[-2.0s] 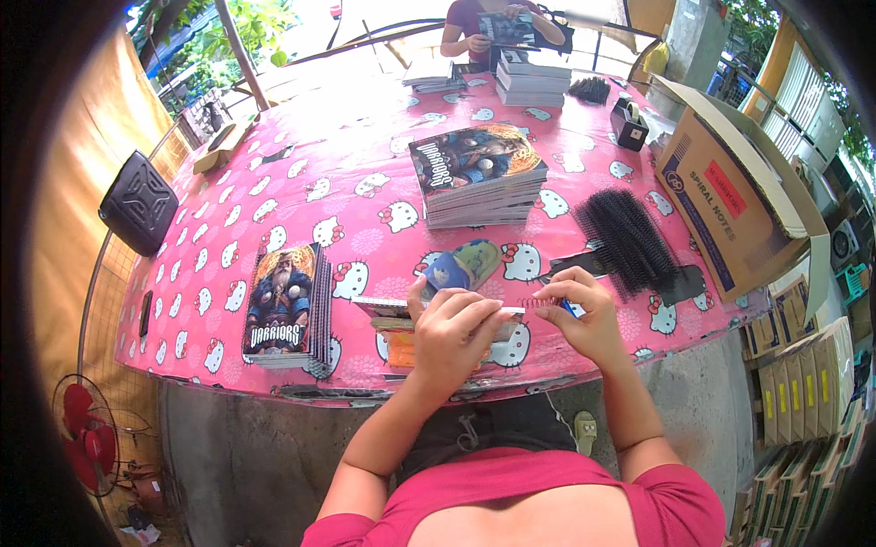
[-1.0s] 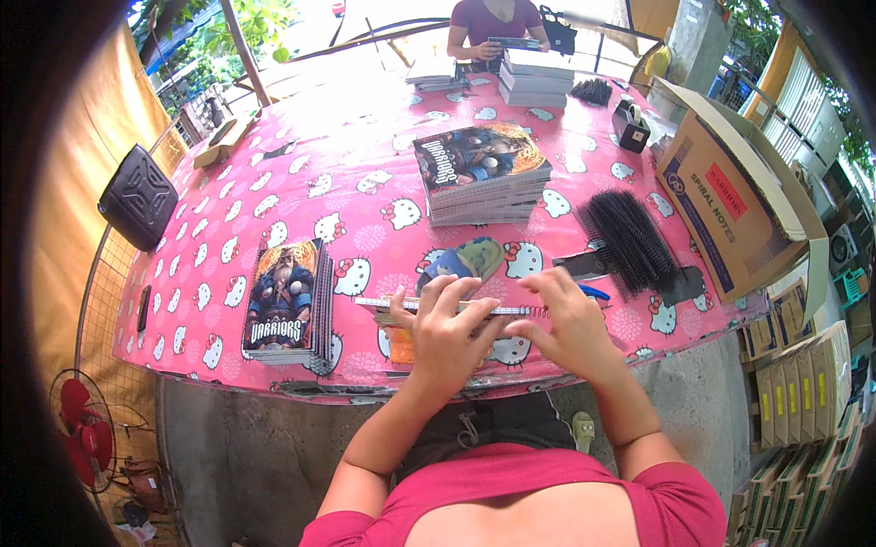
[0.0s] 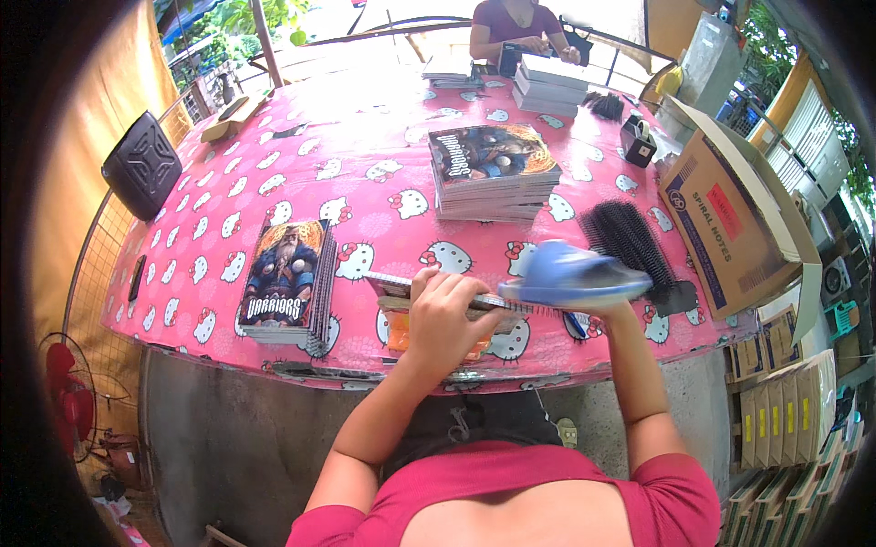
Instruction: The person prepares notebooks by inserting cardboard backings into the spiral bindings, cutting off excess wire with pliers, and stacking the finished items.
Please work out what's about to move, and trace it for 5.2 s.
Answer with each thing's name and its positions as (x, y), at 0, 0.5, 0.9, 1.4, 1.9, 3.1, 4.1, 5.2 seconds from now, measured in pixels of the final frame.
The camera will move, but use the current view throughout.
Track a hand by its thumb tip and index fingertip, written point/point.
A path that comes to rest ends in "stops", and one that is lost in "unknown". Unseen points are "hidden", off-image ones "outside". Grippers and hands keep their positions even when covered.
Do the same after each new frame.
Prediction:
Warriors notebook: (449, 294) (443, 299) (454, 302) (451, 295) (411, 276) (317, 227) (295, 280) (283, 273)
Warriors notebook: (491, 153) (491, 153) (491, 153) (491, 153) (491, 153) (491, 153) (494, 154) (443, 296)
blue and green slipper: (575, 279) (495, 263) (492, 240) (424, 249) hidden (449, 260) stops
blue-handled pliers: (575, 321) (575, 321) (575, 321) (575, 321) (567, 296) (565, 292) (572, 299) (572, 299)
black spiral coil: (547, 310) (532, 306) (495, 292) (462, 290) (388, 259) (296, 191) hidden hidden
left hand: (501, 311)/(485, 295) (454, 300)/(431, 279) (423, 294)/(400, 274) (384, 288)/(373, 264) (359, 266)/(330, 261) (234, 234)/(220, 236) (327, 232)/(328, 214) (424, 326)/(379, 286)
right hand: (549, 285)/(545, 262) (513, 286)/(495, 254) (488, 275)/(470, 245) (451, 271)/(431, 242) (568, 310)/(588, 283) (558, 295)/(572, 276) (539, 149)/(544, 157) (466, 356)/(512, 302)

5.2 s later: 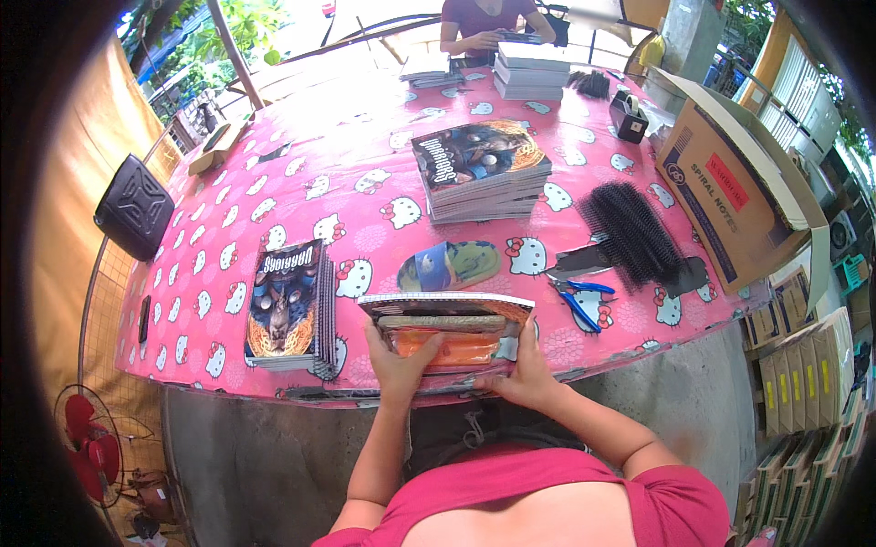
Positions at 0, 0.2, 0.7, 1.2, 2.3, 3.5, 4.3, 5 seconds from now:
blue and green slipper: (449, 267) (449, 267) (449, 267) (449, 267) (449, 267) (514, 252) (465, 247) (474, 253)
black spiral coil: hidden hidden hidden (602, 237) (566, 306) (533, 300) (477, 293) (468, 294)
left hand: (431, 337)/(382, 300) (414, 324)/(340, 287) (512, 307)/(505, 274) (510, 304)/(507, 288) (506, 309)/(500, 296) (484, 316)/(463, 295) (397, 302)/(371, 278) (388, 293)/(378, 280)
right hand: (477, 363)/(519, 303) (562, 263)/(565, 257) (593, 223)/(593, 224) (593, 213)/(591, 207) (526, 304)/(533, 285) (535, 270)/(527, 242) (478, 280)/(449, 250) (509, 272)/(507, 237)

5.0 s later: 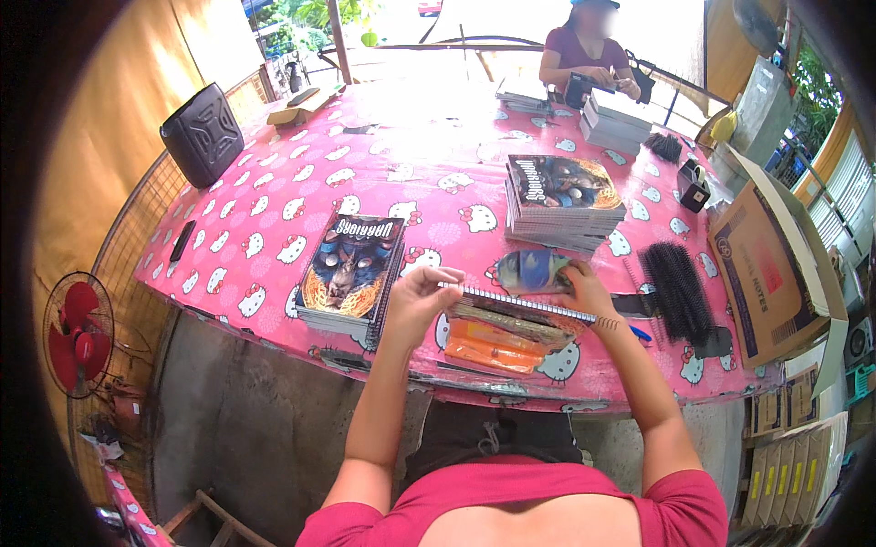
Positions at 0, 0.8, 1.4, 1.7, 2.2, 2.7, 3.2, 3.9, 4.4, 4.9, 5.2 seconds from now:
Warriors notebook: (517, 312) (466, 299) (460, 293) (356, 250) (345, 262) stops
Warriors notebook: (564, 183) (564, 183) (564, 183) (564, 183) (564, 183) (576, 203) (507, 313) stops
blue-handled pliers: (637, 332) (559, 362) (535, 367) (606, 338) (616, 342) stops
black spiral coil: (531, 304) (521, 300) (510, 287) hidden hidden hidden hidden hidden hidden hidden hidden
black spiral coil: (644, 300) (644, 300) (644, 300) (644, 300) (644, 300) (644, 300) (644, 300) (630, 282) (591, 313) (619, 328) (615, 335)
left hand: (460, 284)/(453, 271) (513, 348)/(512, 342) (481, 325)/(473, 327) (290, 263)/(287, 280) (291, 275)/(274, 280) (479, 233)/(412, 185) (470, 311)/(447, 272) (566, 334)/(569, 291) (570, 326)/(564, 314) (564, 325)/(561, 311) (561, 328)/(558, 314)
right hand: (558, 299)/(565, 267) (542, 384)/(549, 349) (543, 364)/(524, 361) (597, 347)/(610, 331) (613, 180)/(621, 195) (630, 231)/(639, 231) (546, 360)/(565, 323) (619, 279)/(618, 262) (595, 327)/(592, 315) (588, 326)/(594, 315) (587, 320)/(593, 315)

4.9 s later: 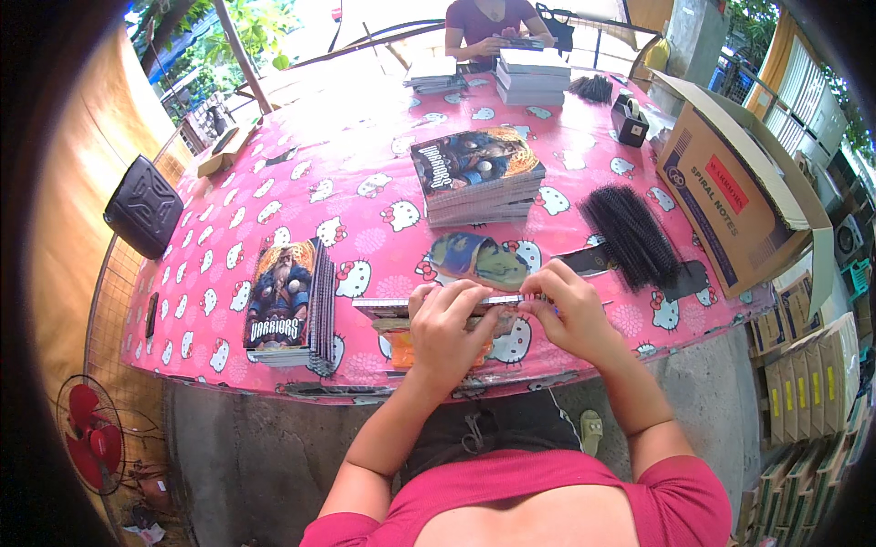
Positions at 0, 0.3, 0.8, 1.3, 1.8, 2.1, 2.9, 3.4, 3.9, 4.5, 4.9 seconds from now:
Warriors notebook: (437, 308) (440, 310) (444, 312) (444, 309) (445, 307) (455, 312) (452, 308) (358, 272) (403, 305) (273, 250) (269, 292)
blue and green slipper: (479, 260) (479, 260) (476, 259) (539, 275) (479, 259) (487, 246) (445, 252) (474, 266) stops
blue-handled pliers: (553, 318) (553, 318) (553, 318) (553, 318) (553, 318) (553, 318) (553, 318) (551, 312) (437, 383) (526, 318) (571, 309)
black spiral coil: (554, 301) (551, 310) (541, 315) (537, 315) (522, 299) (495, 301) (443, 302) (401, 272) (447, 302) (243, 232) hidden
left hand: (496, 310)/(487, 296) (493, 313)/(485, 299) (495, 320)/(476, 300) (494, 321)/(472, 310) (447, 313)/(423, 298) (423, 311)/(396, 294) (383, 311)/(373, 294) (419, 355)/(414, 346) (447, 354)/(441, 343) (184, 290)/(173, 297) (265, 206)/(267, 200)
right hand: (522, 305)/(526, 291) (516, 299)/(524, 292) (501, 277)/(506, 253) (535, 294)/(526, 266) (508, 274)/(498, 248) (486, 276)/(478, 254) (479, 261)/(482, 241) (566, 323)/(582, 290) (487, 385)/(487, 349) (558, 314)/(567, 291) (562, 269)/(567, 259)

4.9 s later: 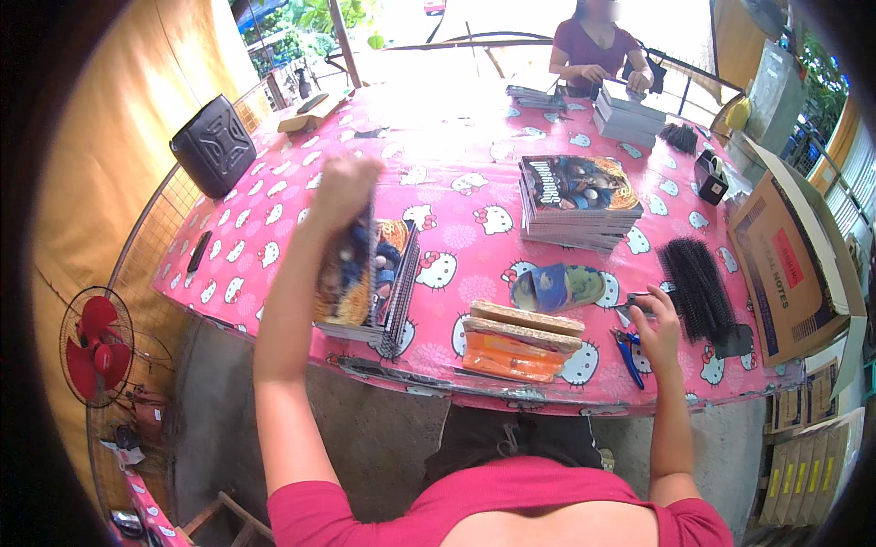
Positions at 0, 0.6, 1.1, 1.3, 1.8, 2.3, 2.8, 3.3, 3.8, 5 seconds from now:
Warriors notebook: (349, 260) (367, 272) (363, 265) stops
Warriors notebook: (579, 183) (573, 184) (573, 273) (574, 316) (532, 317) (540, 315) (542, 316) (540, 316) (537, 316) (526, 322)
black spiral coil: hidden hidden hidden hidden hidden (668, 281) (642, 338) (647, 341) (633, 344) (614, 346)
left hand: (369, 174)/(370, 168) (399, 228)/(396, 207) (502, 272)/(500, 244) (504, 300)/(501, 269) (574, 349)/(581, 297) (586, 333)/(585, 320) (589, 334)/(584, 322) (591, 333)/(585, 320) (576, 334)/(569, 314) (575, 343)/(569, 326)
right hand: (637, 307)/(643, 298) (615, 192)/(622, 204) (612, 305)/(622, 291) (600, 339)/(607, 322) (592, 362)/(587, 345) (672, 256)/(669, 248) (618, 337)/(619, 321) (622, 331)/(619, 319) (606, 335)/(612, 325) (598, 335)/(601, 330)

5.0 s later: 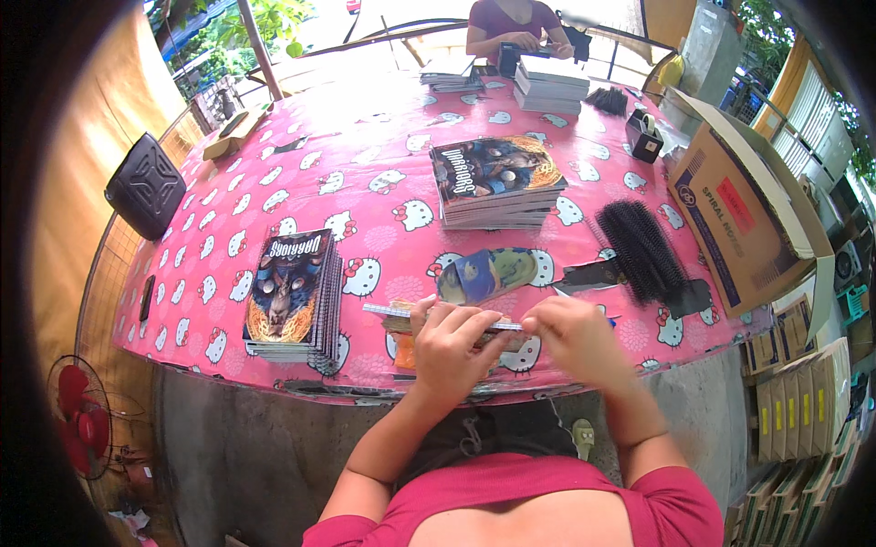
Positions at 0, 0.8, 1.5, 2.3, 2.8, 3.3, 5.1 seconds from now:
Warriors notebook: (445, 321) (447, 315) (459, 320) (456, 311) (450, 316) (411, 310) (288, 284)
blue and green slipper: (487, 275) (571, 295) (489, 276) (437, 258) (471, 274) (499, 278) hidden
blue-handled pliers: (608, 323) (608, 323) (608, 323) (608, 323) (608, 323) (558, 340) (600, 322)
black spiral coil: (550, 330) (554, 332) (529, 321) (476, 304) (462, 303) (470, 310) hidden
left hand: (507, 333)/(496, 316) (508, 332)/(491, 311) (448, 319)/(421, 296) (397, 308)/(374, 279) (396, 305)/(381, 294) (464, 357)/(452, 348) (221, 336)/(241, 315)
right hand: (531, 321)/(534, 314) (553, 311)/(551, 285) (513, 283)/(500, 255) (460, 290)/(443, 254) (505, 303)/(513, 264) (565, 344)/(574, 319) (349, 244)/(319, 211)

